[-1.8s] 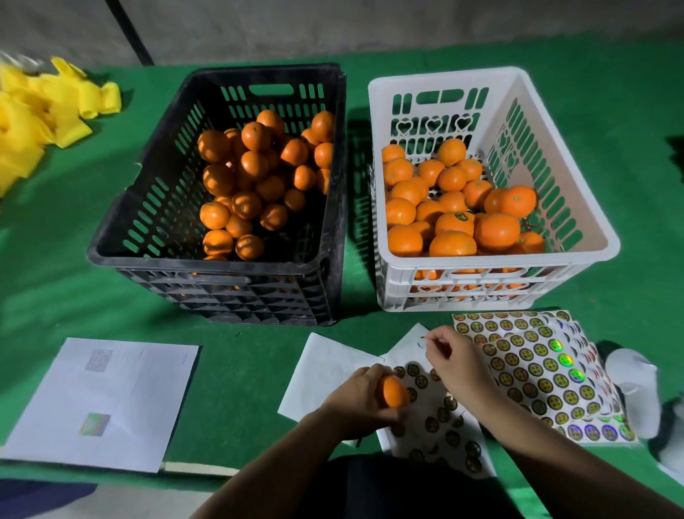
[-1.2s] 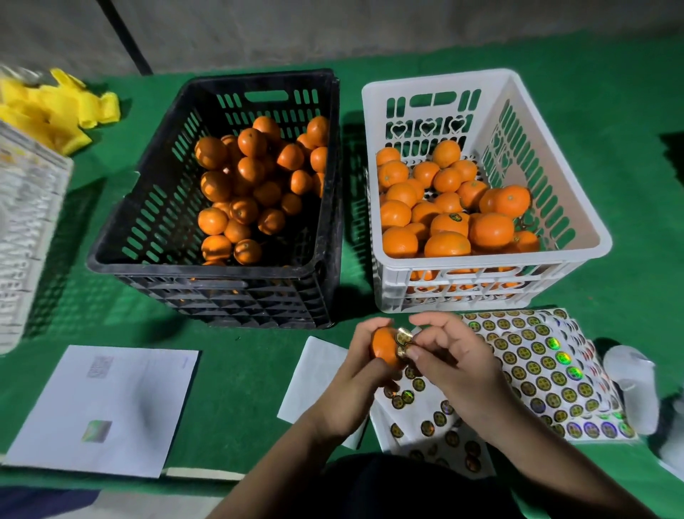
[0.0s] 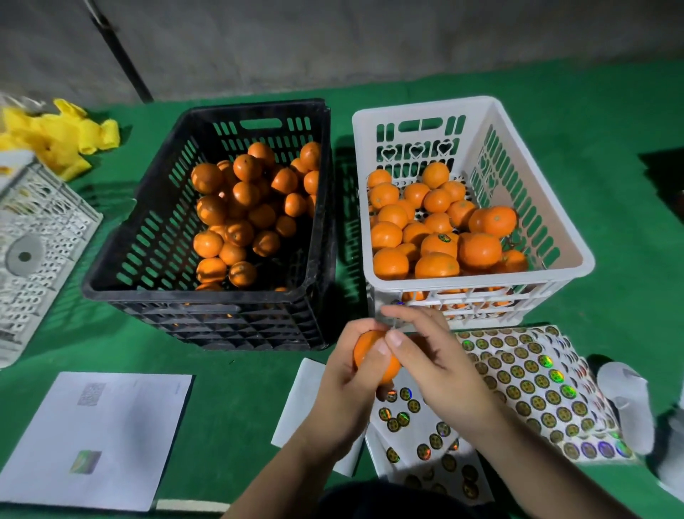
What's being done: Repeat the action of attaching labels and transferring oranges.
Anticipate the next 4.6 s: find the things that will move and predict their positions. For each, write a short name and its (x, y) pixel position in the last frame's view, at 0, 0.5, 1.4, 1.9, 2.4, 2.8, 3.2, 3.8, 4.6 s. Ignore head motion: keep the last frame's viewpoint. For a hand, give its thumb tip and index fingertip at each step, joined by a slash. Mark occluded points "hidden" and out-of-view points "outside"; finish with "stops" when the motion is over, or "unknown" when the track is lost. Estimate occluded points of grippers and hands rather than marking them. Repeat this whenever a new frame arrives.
orange: (376, 355) (404, 275) hidden hidden hidden hidden hidden hidden hidden
orange: hidden hidden hidden (296, 227) (345, 274) (354, 302) (362, 305) (380, 305) (374, 292)
left hand: (388, 340)/(392, 333) (373, 253)/(395, 249) unknown
right hand: (391, 333)/(381, 309) (390, 267)/(376, 258) (360, 230)/(347, 206) (368, 231)/(363, 228) (385, 266)/(379, 262) (377, 287)/(377, 286) (379, 304)/(378, 302) (396, 298)/(393, 302) (385, 295)/(404, 228)

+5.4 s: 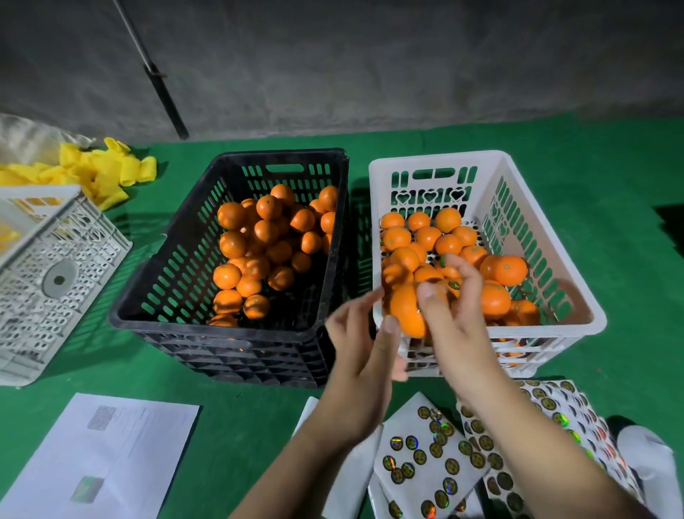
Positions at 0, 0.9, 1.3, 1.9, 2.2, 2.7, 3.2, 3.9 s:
orange: (413, 308) (468, 267) stops
orange: hidden hidden hidden hidden hidden (310, 248) (351, 295) (363, 305)
left hand: (390, 315)/(388, 289) (314, 281)/(320, 280) (310, 307)/(316, 283) (310, 270)/(299, 255) (297, 281)/(293, 267) (312, 256)/(292, 226) (360, 320)/(341, 266) (369, 345)/(353, 277)
right hand: (423, 287)/(442, 253) (380, 260)/(401, 217) (366, 298)/(343, 240) (338, 304)/(336, 240) (336, 303)/(336, 239) (340, 298)/(340, 235) (365, 293)/(362, 293) (359, 306)/(347, 271)

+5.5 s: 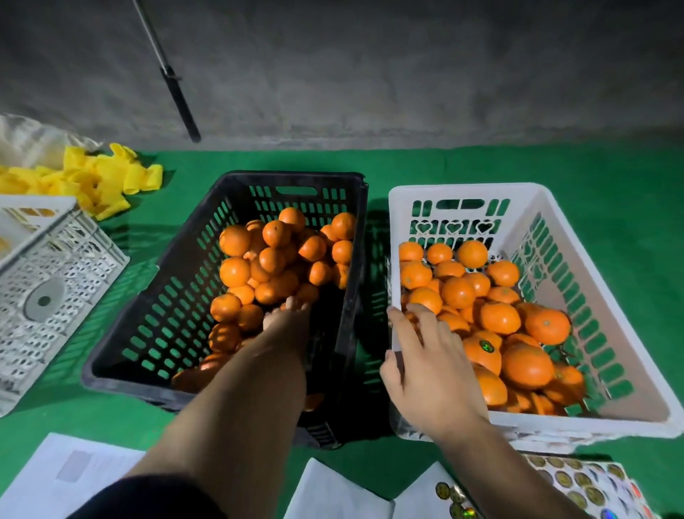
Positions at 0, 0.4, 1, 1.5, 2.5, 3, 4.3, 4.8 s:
orange: hidden hidden (381, 463) outside (393, 496) (405, 494) (516, 276) (516, 276)
partly used sticker sheet: (438, 495) (438, 495) (438, 495) (441, 512) outside stops
right hand: (392, 351)/(395, 311) (391, 350)/(398, 307) (440, 385)/(433, 361) outside outside outside/(406, 491) (376, 348)/(395, 302) (380, 348)/(395, 301)

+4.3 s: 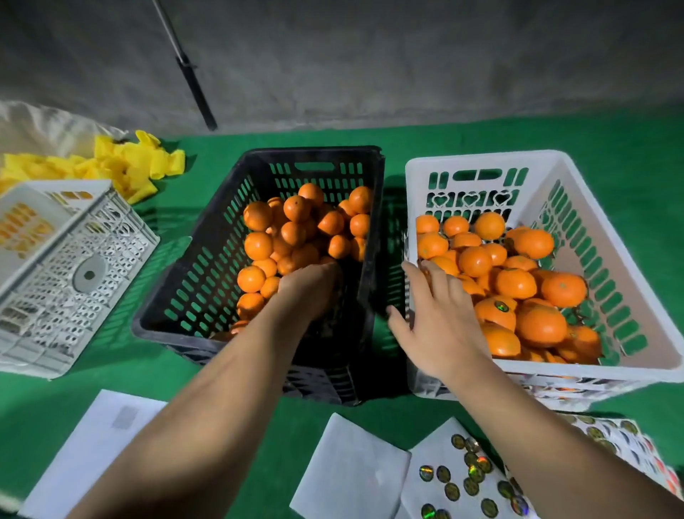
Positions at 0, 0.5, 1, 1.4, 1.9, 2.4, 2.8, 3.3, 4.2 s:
orange: hidden hidden (323, 267) (402, 390) (416, 515) (412, 517) (413, 508) (423, 484) (442, 500)
partly used sticker sheet: (457, 476) (457, 476) (457, 476) (457, 476) (453, 500) (455, 518) outside stops
right hand: (394, 305)/(411, 264) (398, 305)/(412, 263) (398, 305)/(414, 265) (422, 320)/(419, 297) (452, 494)/(443, 458) (444, 489)/(448, 472) (460, 468)/(466, 475) (429, 484)/(445, 500) (429, 469)/(412, 421)

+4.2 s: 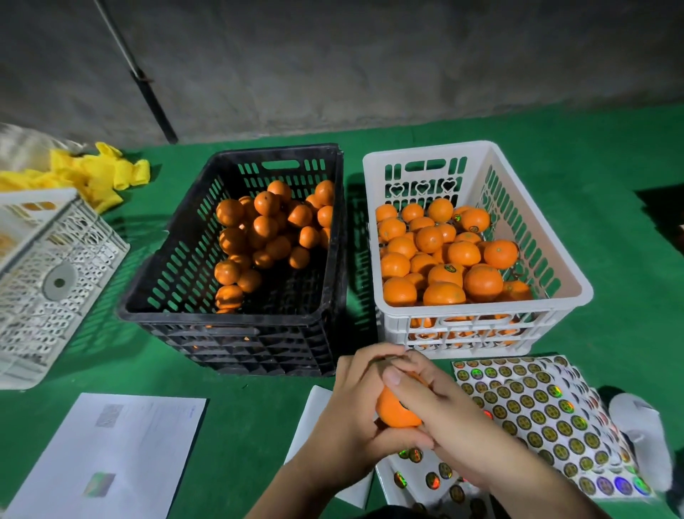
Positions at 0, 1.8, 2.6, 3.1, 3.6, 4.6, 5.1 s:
orange: hidden hidden (297, 221) (350, 345) (396, 454) stops
partly used sticker sheet: (422, 471) hidden hidden hidden (429, 431) (431, 440) (433, 447)
left hand: (438, 436)/(418, 365) (304, 241)/(298, 214) (311, 226)/(296, 202) unknown
right hand: (388, 372)/(376, 353) (353, 268)/(363, 229) (352, 272)/(359, 235) (398, 355)/(388, 332) (450, 436)/(430, 406) (451, 432)/(435, 405) (457, 435)/(453, 418)

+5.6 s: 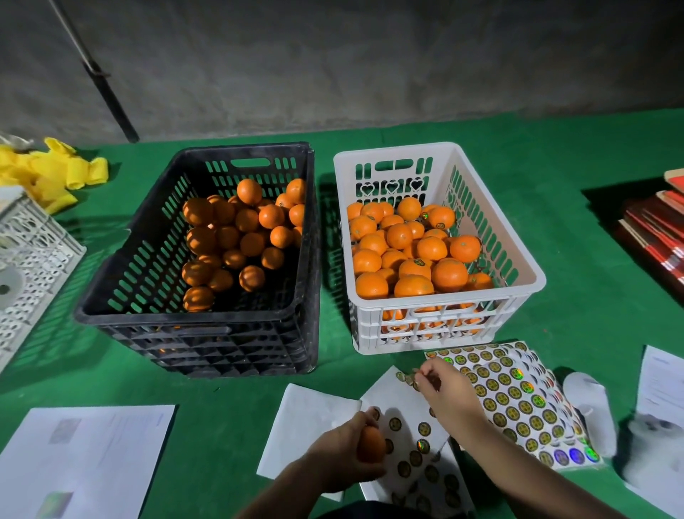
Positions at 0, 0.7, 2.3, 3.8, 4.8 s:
orange: (370, 444) (368, 336) (354, 193) (366, 204) (351, 219)
cluster of round holographic stickers: (419, 377) (416, 320) (421, 133) (375, 246) hidden
left hand: (388, 473)/(379, 426) (398, 359)/(373, 305) (345, 168)/(341, 143) (356, 211)/(373, 182) (379, 213)/(354, 183)
right hand: (419, 377)/(423, 384) (414, 326)/(420, 321) (376, 165)/(390, 105) (397, 230)/(384, 165) (377, 237)/(407, 271)

